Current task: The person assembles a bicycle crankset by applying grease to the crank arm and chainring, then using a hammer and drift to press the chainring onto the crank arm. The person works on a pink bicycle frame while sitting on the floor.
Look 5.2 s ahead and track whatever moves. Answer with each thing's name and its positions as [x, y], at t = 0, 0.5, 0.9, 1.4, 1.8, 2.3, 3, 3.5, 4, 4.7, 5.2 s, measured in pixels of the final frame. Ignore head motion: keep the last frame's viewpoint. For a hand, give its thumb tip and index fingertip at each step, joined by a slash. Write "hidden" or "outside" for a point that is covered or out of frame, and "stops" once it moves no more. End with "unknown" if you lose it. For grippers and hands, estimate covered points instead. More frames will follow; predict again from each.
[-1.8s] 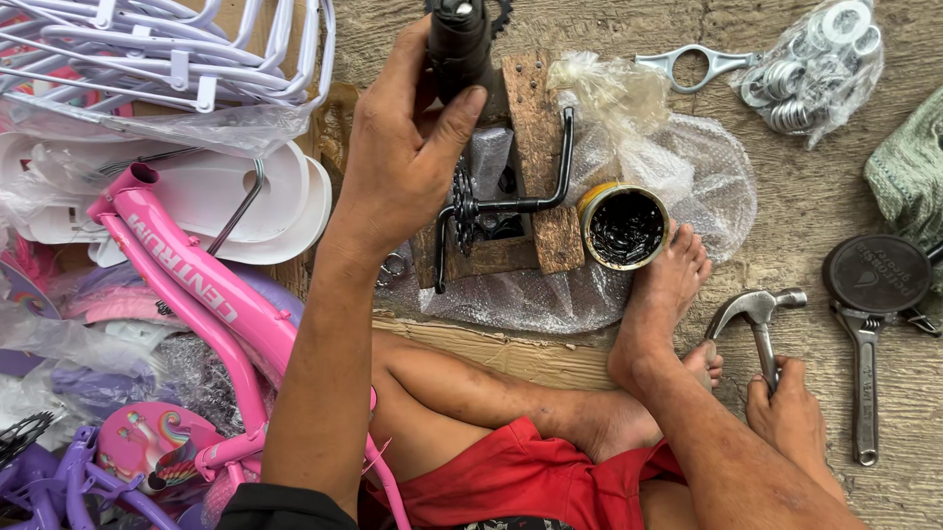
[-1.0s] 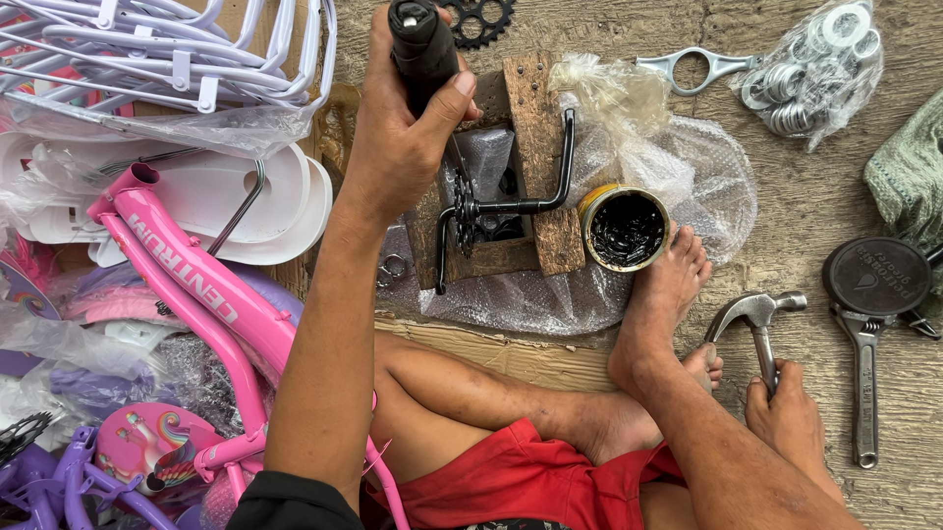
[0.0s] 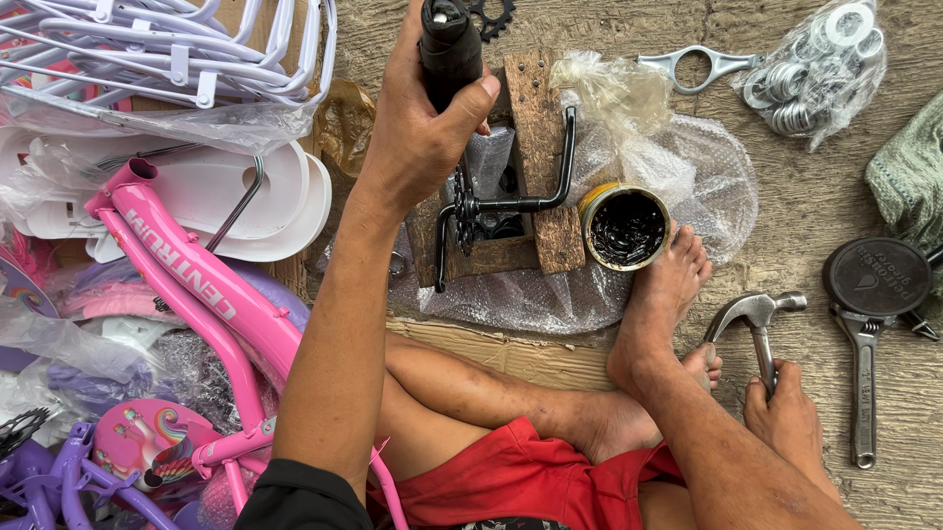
black-handled screwdriver (drift): [452, 71] [461, 67] [493, 120] [421, 101] [420, 174] [461, 224] [428, 193] [449, 180] [443, 182] [379, 113] [476, 73]
steel claw hammer: [765, 356] [765, 357] [784, 357] [781, 360] [770, 360] [765, 355] [761, 352] [760, 349] [738, 399] [767, 378] [770, 207]
black crank with chainring: [500, 206] [500, 206] [497, 201] [494, 194] [494, 194] [494, 194] [500, 176] [505, 167] [514, 155] [504, 185] [504, 185]
left hand: [493, 83]/outside [502, 77]/[484, 38] [545, 113]/[514, 109] [491, 81]/[462, 64] [447, 186]/[412, 159] [464, 248]/[439, 223] [453, 217]/[429, 185] [475, 207]/[450, 182] [475, 197]/[449, 171] [410, 128]/[389, 109] [513, 112]/[486, 61]
right hand: [670, 329]/[683, 289] [674, 318]/[685, 279] [690, 319]/[695, 282] [687, 301]/[693, 265] [665, 278]/[675, 240] [697, 320]/[707, 291] [696, 263]/[707, 269] [693, 226]/[698, 231] [449, 238]/[432, 212] [454, 249]/[450, 237] [451, 270]/[445, 260]

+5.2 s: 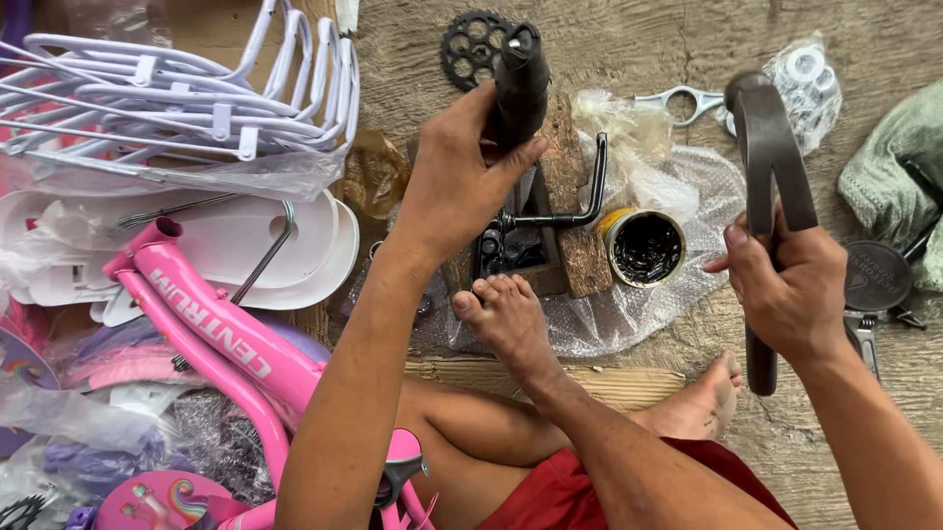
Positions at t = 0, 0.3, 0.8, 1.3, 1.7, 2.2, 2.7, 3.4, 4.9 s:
black-handled screwdriver (drift): [514, 115] [506, 107] [524, 91] [516, 113] [528, 116] [512, 98] [515, 96] [514, 93] [495, 82]
steel claw hammer: [766, 221] [756, 238] [748, 242] [732, 247] [723, 253] [712, 254] [706, 258] [705, 261] [693, 263]
left hand: [552, 147]/[521, 105] [540, 135]/[508, 89] [558, 123]/[526, 63] [535, 137]/[520, 78] [582, 152]/[531, 83] [544, 113]/[512, 32] [541, 110]/[517, 23] [540, 109]/[514, 17] [525, 88]/[502, 13]
right hand: [469, 306]/[464, 296] [469, 310]/[462, 298] [471, 304]/[466, 293] [471, 302]/[467, 293] [471, 302]/[465, 293] [500, 269]/[507, 258] [678, 256]/[677, 266] [679, 260]/[679, 268] [667, 259]/[669, 270]

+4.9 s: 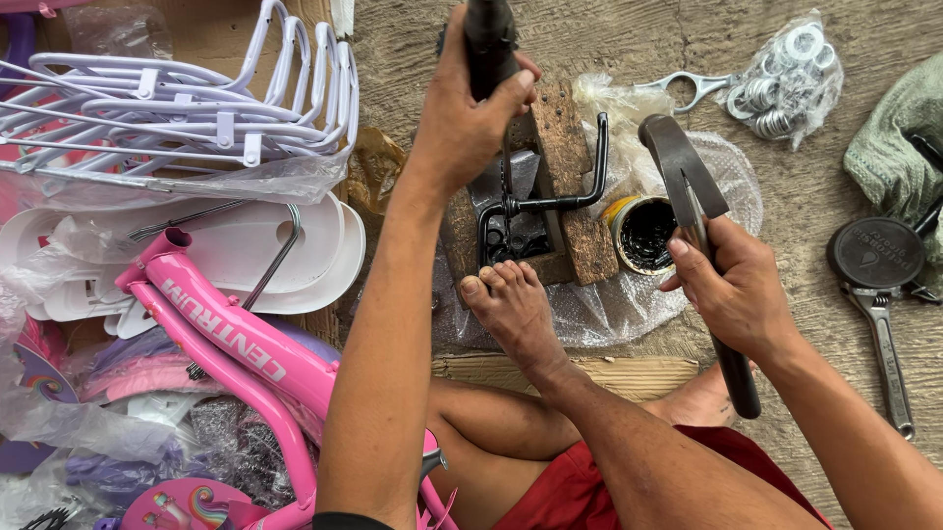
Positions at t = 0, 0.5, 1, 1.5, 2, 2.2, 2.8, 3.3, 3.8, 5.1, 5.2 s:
black-handled screwdriver (drift): [494, 77] [491, 74] [495, 109] [478, 101] [482, 113] [462, 114] [442, 93] [455, 116] [455, 104] [474, 113] [469, 107]
steel claw hammer: [701, 247] [707, 238] [747, 165] [716, 182] [694, 201] [686, 204] [687, 210] [676, 220] [669, 228] [703, 180] [717, 137]
left hand: [523, 80]/[498, 7] [524, 72]/[513, 46] [521, 133]/[531, 157] [504, 117]/[519, 149] [504, 131]/[507, 165] [486, 133]/[493, 159] [476, 110]/[482, 132] [496, 135]/[464, 149] [496, 122]/[464, 142] [496, 129]/[474, 144] [492, 128]/[474, 138]
right hand: [675, 245]/[677, 256] [682, 239]/[681, 249] [716, 169]/[712, 178] [688, 184]/[684, 189] [663, 203]/[662, 211] [662, 211]/[660, 216] [662, 215]/[661, 219] [651, 226]/[647, 224] [640, 226]/[638, 227] [678, 185]/[674, 184] [691, 143]/[682, 136]

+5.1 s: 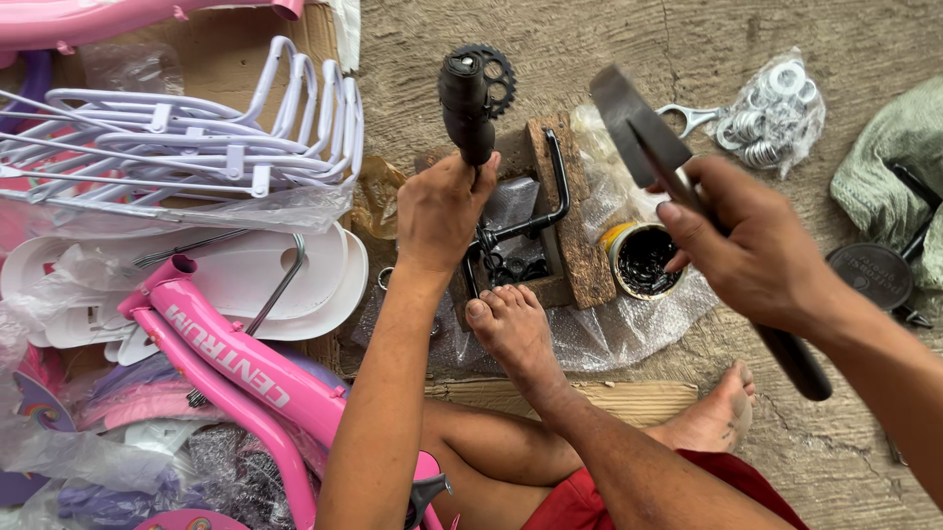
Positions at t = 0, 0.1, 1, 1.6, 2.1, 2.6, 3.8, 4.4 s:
black-handled screwdriver (drift): [474, 144] [469, 139] [492, 135] [483, 141] [471, 145] [570, 312] [644, 359] [568, 344]
steel claw hammer: [695, 209] [708, 170] outside outside outside [703, 279] [717, 376] [622, 376]
left hand: [495, 160]/[474, 173] [492, 158]/[474, 167] [505, 157]/[491, 160] [502, 163]/[486, 158] [500, 165]/[474, 184] [555, 294]/[552, 290] [631, 338]/[646, 321] [574, 330]/[577, 313]
right hand: [672, 215]/[668, 213] [683, 176]/[674, 168] outside outside outside [684, 286]/[673, 279] [659, 410]/[676, 352] [602, 410]/[598, 361]

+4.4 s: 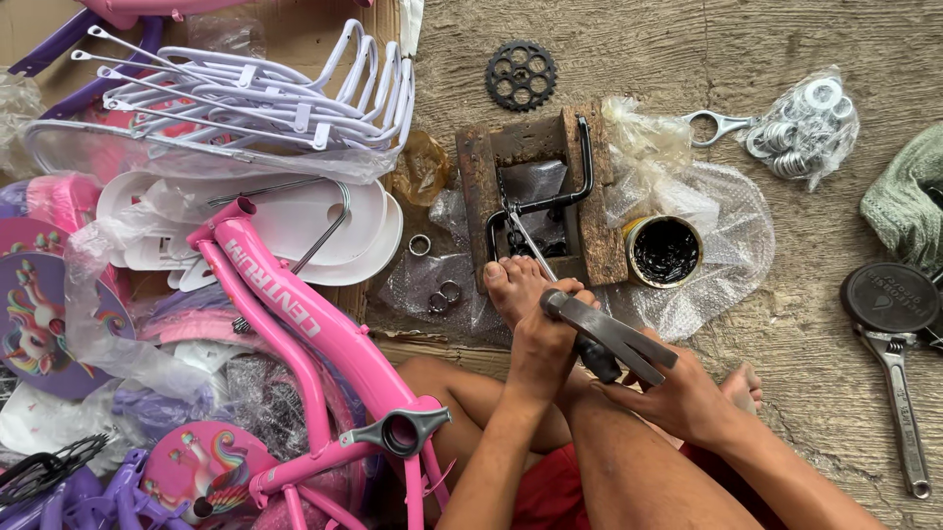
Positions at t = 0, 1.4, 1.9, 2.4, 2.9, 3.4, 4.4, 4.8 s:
black-handled screwdriver (drift): [578, 324] [602, 292] [593, 293] [594, 296] [599, 289] stops
steel claw hammer: [628, 362] [771, 358] [788, 385] [851, 482] [766, 384] [795, 396] [766, 363] [775, 387]
left hand: [585, 313]/[590, 295] [614, 270]/[604, 259] [613, 274]/[601, 265] [614, 278]/[601, 265] [618, 270]/[604, 258] [618, 273]/[602, 260] [617, 267]/[605, 256] [616, 258]/[601, 249]
right hand: [605, 392]/[606, 345] [770, 382]/[833, 369] [778, 397]/[858, 392] [839, 490]/[918, 448] [777, 418]/[852, 395] [792, 415]/[865, 394] [789, 398]/[799, 384] [784, 404]/[799, 392]

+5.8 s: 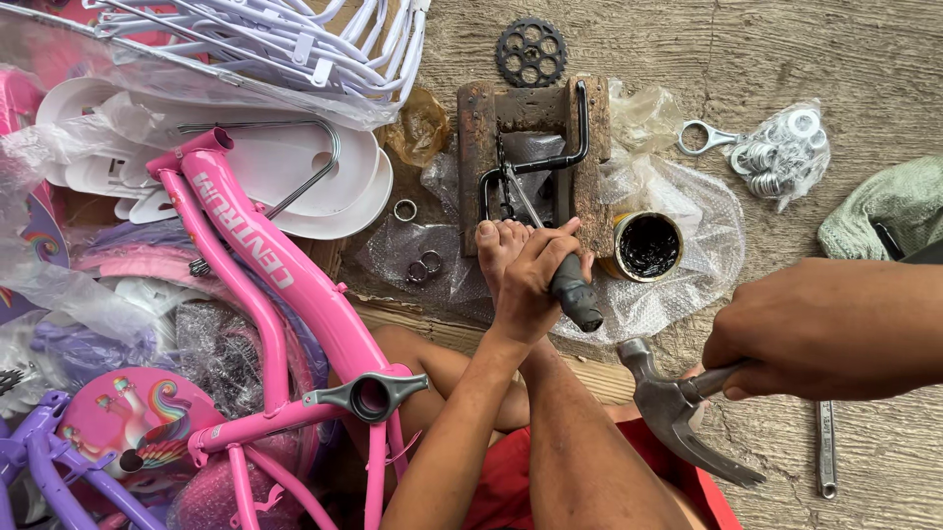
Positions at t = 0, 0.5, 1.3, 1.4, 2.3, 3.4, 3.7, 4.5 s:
black-handled screwdriver (drift): [563, 274] [565, 270] [568, 259] [568, 262] [557, 258] [565, 258] [562, 252] [578, 286]
steel claw hammer: [725, 377] [740, 424] [773, 490] [746, 442] [714, 391] [786, 486] [790, 495] [752, 382]
left hand: [592, 258]/[578, 245] [592, 255]/[580, 242] [593, 244]/[583, 231] [592, 246]/[582, 235] [588, 247]/[577, 231] [591, 242]/[579, 226] [589, 242]/[579, 229] [613, 272]/[596, 254]
right hand: [726, 402]/[734, 386] [738, 442]/[772, 432] [802, 504]/[825, 481] [754, 461]/[785, 449] [717, 419]/[723, 395] [791, 445]/[777, 429] [813, 496]/[778, 476] [783, 416]/[729, 383]

